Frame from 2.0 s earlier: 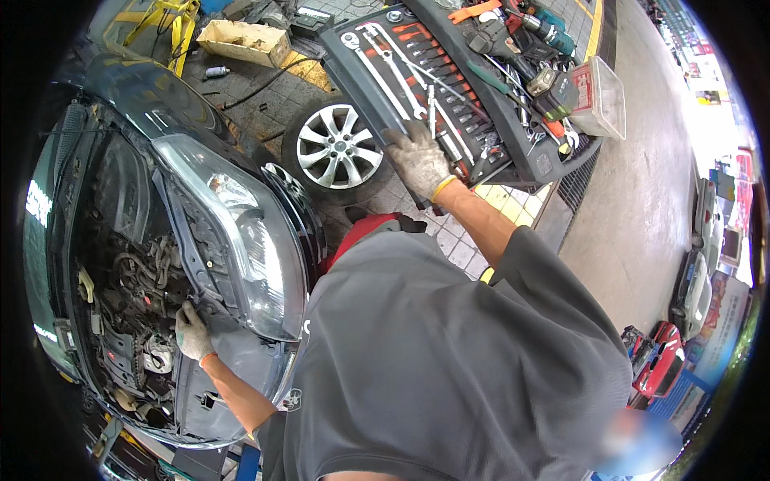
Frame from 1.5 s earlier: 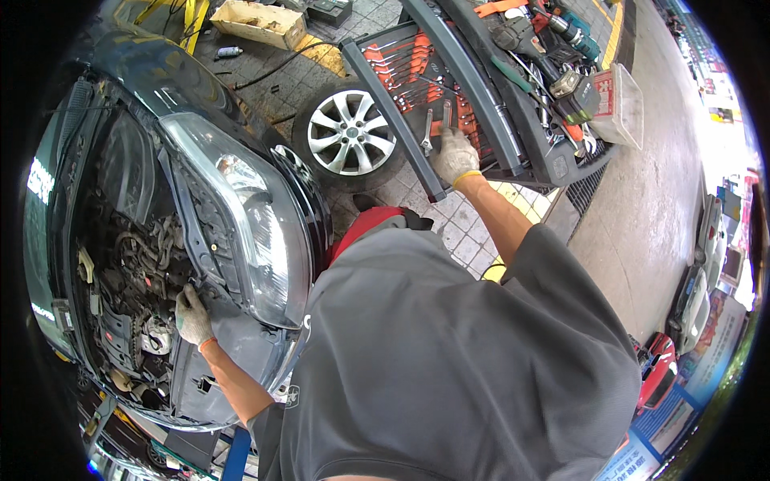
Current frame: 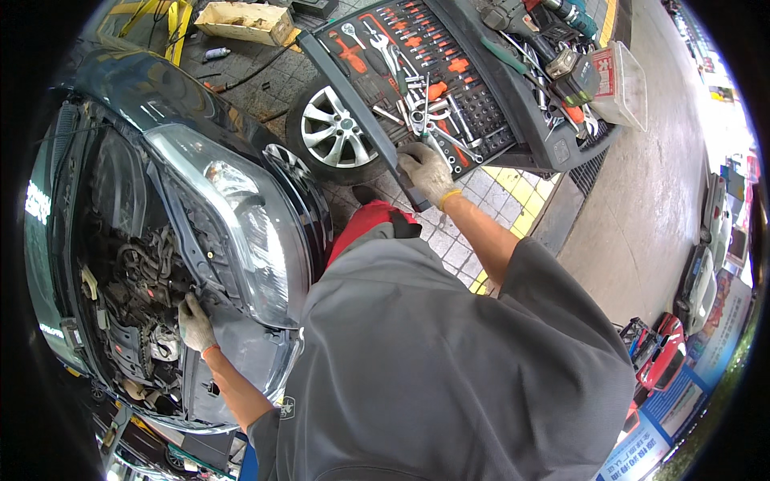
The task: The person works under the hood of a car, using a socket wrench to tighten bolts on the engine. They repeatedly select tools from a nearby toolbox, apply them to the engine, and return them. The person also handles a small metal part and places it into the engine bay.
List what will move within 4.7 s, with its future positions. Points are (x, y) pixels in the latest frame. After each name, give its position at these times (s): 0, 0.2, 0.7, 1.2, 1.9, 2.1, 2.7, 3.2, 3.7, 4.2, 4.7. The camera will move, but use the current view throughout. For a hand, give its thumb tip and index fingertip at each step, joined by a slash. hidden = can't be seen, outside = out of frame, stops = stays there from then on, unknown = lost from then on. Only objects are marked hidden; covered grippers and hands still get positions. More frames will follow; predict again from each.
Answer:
drawer of small sockets and assorted tools: (411, 94) (383, 98) stops
black-handled ratchet wrench: hidden hidden hidden hidden (227, 308) (231, 306) (243, 300) (213, 322) (245, 320) (226, 329) (184, 329)
large chrome deep socket: (457, 119) (457, 119) (457, 119) (446, 56) (140, 393) (148, 371) (174, 271) hidden hidden hidden hidden
left hand: (188, 294)/(185, 301) (188, 293)/(186, 300) (189, 294)/(187, 299) (188, 293)/(182, 294) (257, 290)/(194, 265) (245, 307)/(197, 305) (257, 289)/(243, 298) (224, 325)/(240, 333) (251, 331)/(271, 335) (233, 338)/(253, 341) (200, 335)/(178, 337)
right hand: (402, 157)/(402, 151) (426, 148)/(427, 145) (439, 136)/(447, 127) (472, 86)/(477, 69) (192, 299)/(193, 283) (199, 321)/(193, 310) (171, 281)/(175, 269) (430, 35)/(433, 35) (445, 66)/(453, 67) (394, 51)/(405, 44) (141, 305)/(161, 304)

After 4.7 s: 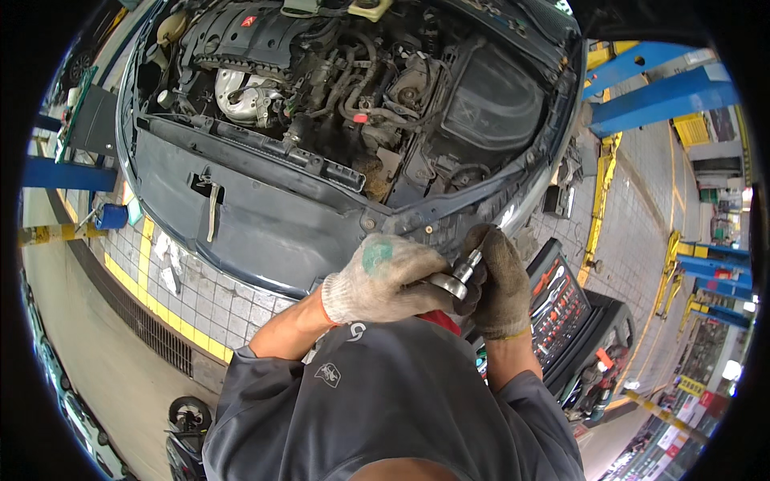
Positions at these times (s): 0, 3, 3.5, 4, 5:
black-handled ratchet wrench: (448, 285) (286, 173) (284, 176) (295, 159) (382, 227)
slim chrome socket with adapter: (469, 262) hidden hidden hidden (469, 339)
left hand: (434, 300)/(437, 276) (294, 171)/(282, 161) (291, 174)/(278, 163) (302, 161)/(287, 149) (386, 236)/(385, 210)

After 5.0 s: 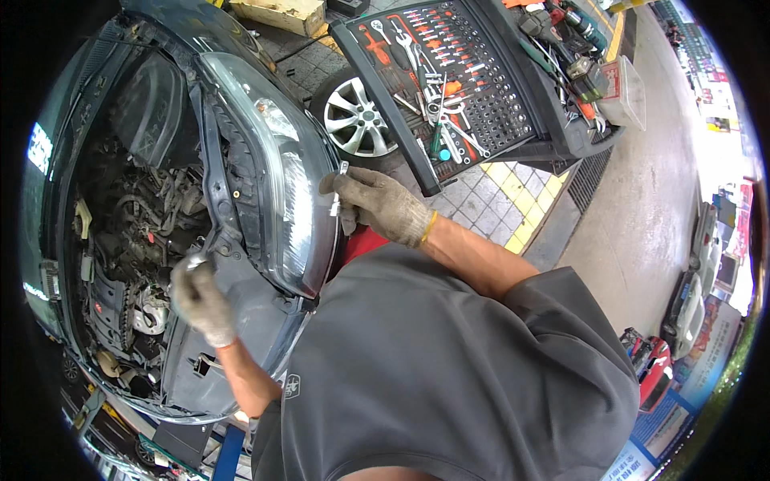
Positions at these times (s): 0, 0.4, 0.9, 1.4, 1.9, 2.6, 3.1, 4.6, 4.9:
black-handled ratchet wrench: (196, 263) (357, 253) (422, 247) (440, 229) (440, 217) (467, 212) (472, 218) (506, 202) (539, 162)
slim chrome socket with adapter: (339, 189) (393, 201) (466, 202) (442, 189) (420, 175) (442, 196) (452, 208) (475, 184) (534, 134)
left hand: (195, 267)/(189, 253) (346, 249)/(359, 251) (419, 237)/(418, 239) (439, 210)/(437, 222) (419, 211)/(448, 199) (425, 188)/(420, 183) (433, 192)/(433, 198) (445, 167)/(451, 179) (459, 151)/(451, 152)
right hand: (333, 186)/(322, 196) (388, 203)/(370, 219) (467, 197)/(444, 216) (470, 212)/(437, 198) (461, 233)/(442, 213) (477, 231)/(469, 219) (484, 232)/(472, 217) (510, 219)/(507, 194) (533, 172)/(545, 154)

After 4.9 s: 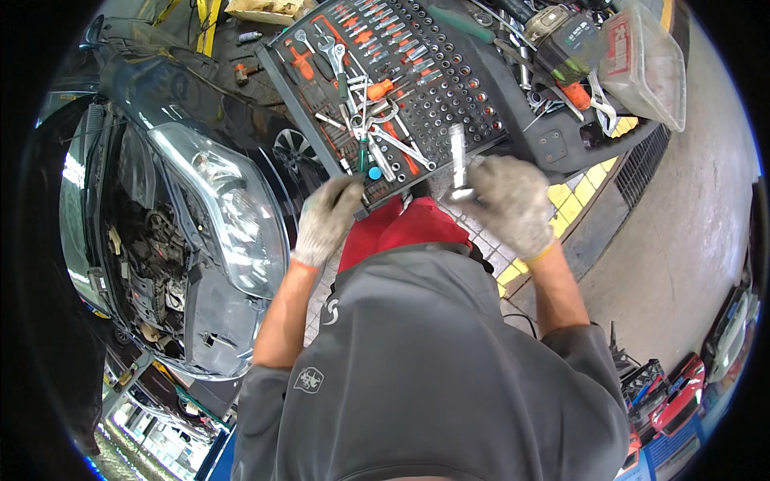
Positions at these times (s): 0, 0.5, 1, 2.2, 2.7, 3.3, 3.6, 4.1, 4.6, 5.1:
black-handled ratchet wrench: (462, 194) (518, 147) (518, 148) (517, 149) (513, 143) (514, 141) (519, 146) (526, 147) stops
slim chrome socket with adapter: (458, 152) (531, 119) (532, 121) (531, 122) (524, 114) (527, 111) (533, 118) (540, 123) (545, 123) (541, 116)
small screwdriver bit socket: hidden hidden hidden (404, 97) (420, 89) (387, 90) hidden hidden hidden hidden
left hand: (355, 186)/(358, 182) (395, 93)/(394, 74) (376, 81)/(366, 58) (399, 96)/(387, 88) (407, 89)/(408, 71) (383, 99)/(379, 93) (396, 95)/(392, 93) (401, 89)/(394, 89) (384, 118)/(376, 99) (350, 155)/(336, 132)
right hand: (453, 208)/(472, 182) (516, 154)/(524, 133) (513, 146)/(521, 133) (515, 150)/(524, 132) (513, 147)/(523, 130) (513, 143)/(525, 133) (514, 145)/(527, 134) (518, 144)/(528, 132) (518, 142)/(532, 132) (517, 143)/(537, 136)

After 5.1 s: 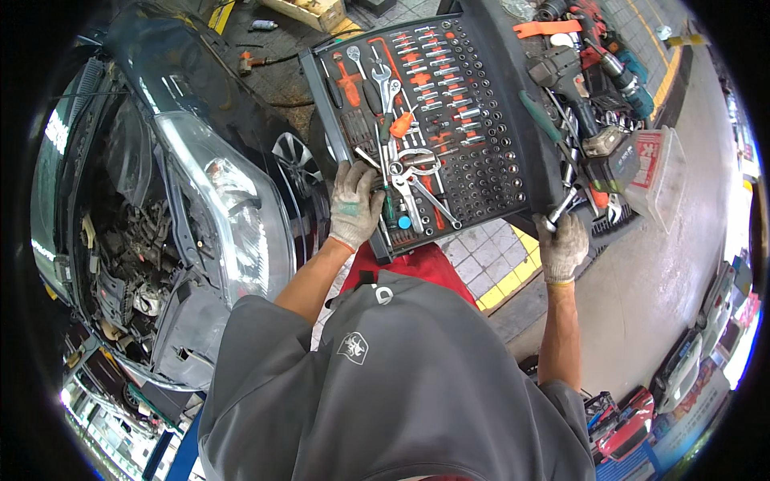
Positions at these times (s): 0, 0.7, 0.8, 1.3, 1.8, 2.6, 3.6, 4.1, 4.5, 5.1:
drawer of wrenches and hex keys: hidden hidden hidden (401, 107) (439, 137) (401, 140) hidden hidden hidden hidden
drawer of small sockets and assorted tools: (419, 132) (435, 127) (439, 125) (477, 131) hidden hidden hidden hidden hidden hidden
drawer of orange pliers and screwdrivers: hidden hidden hidden hidden hidden hidden (473, 126) (427, 151) (398, 150) (427, 141)
left hand: (379, 195)/(374, 170) (416, 182)/(412, 158) (421, 181)/(418, 157) (474, 166)/(467, 141) (423, 164)/(386, 138) (357, 192)/(325, 178) (474, 136)/(476, 150) (377, 162)/(393, 178) (337, 174)/(357, 181) (385, 156)/(402, 172)
right hand: (539, 219)/(558, 218) (457, 136)/(470, 132) (459, 139)/(470, 129) (533, 176)/(539, 166) (537, 176)/(541, 166) (535, 178)/(540, 169) (543, 189)/(548, 179) (537, 184)/(544, 175) stops

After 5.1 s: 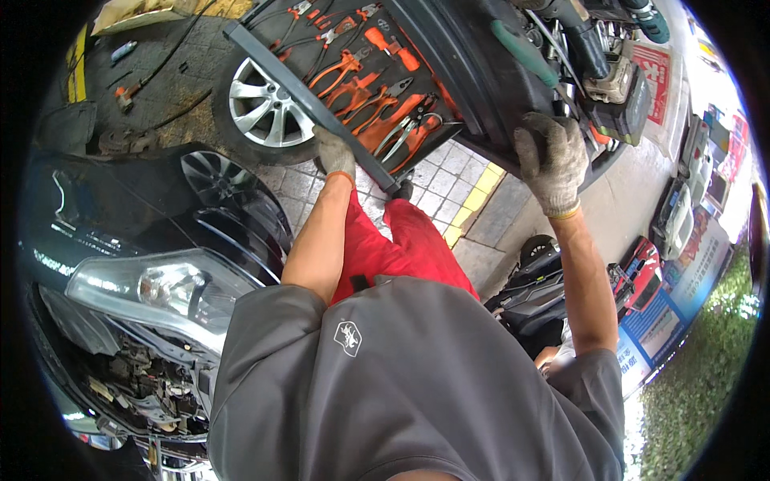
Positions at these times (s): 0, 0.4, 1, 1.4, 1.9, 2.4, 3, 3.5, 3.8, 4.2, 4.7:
drawer of bit sockets and specialty tools: hidden hidden (373, 20) (360, 61) (328, 96) (322, 107) (328, 99) stops
short chrome bit socket: hidden hidden hidden hidden (297, 134) (297, 134) hidden hidden hidden hidden (349, 215)
left hand: (314, 124)/(339, 129) (384, 67)/(394, 74) (400, 66)/(405, 69) (348, 104)/(367, 109) (291, 151)/(309, 151) (285, 156)/(297, 158) (302, 144)/(298, 145) (304, 144)/(301, 141) (300, 143)/(296, 140) (291, 146)/(288, 142) (341, 227)/(327, 218)
right hand: (521, 132)/(531, 118) (509, 145)/(516, 136) (519, 140)/(522, 126) (530, 139)/(537, 127) (534, 134)/(542, 120) (539, 133)/(547, 117) (536, 130)/(542, 114) (532, 124)/(538, 111) stops

